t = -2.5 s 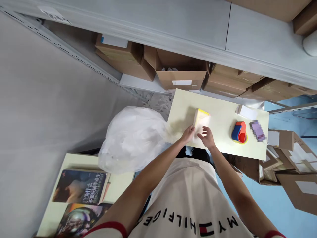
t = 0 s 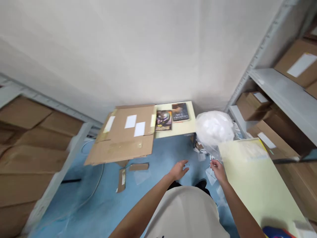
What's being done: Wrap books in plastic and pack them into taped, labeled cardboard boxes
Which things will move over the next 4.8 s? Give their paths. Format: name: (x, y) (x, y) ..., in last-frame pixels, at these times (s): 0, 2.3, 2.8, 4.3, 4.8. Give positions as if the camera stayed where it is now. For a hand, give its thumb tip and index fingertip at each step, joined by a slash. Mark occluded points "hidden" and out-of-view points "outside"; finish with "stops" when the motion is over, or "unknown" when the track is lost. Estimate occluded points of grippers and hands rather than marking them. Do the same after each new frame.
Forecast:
folding cardboard box with white labels: (126, 133) (96, 132) (56, 138) outside outside
left hand: (189, 169)/(190, 163) (89, 165)/(89, 167) (39, 161)/(38, 166) (276, 122)/(264, 114) (267, 125)/(260, 119)
right hand: (210, 162)/(210, 161) (113, 110)/(113, 108) (109, 94)/(118, 90) outside outside

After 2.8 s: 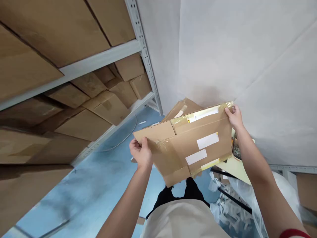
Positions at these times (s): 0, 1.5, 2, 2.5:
left hand: (144, 137)/(138, 139) outside outside outside

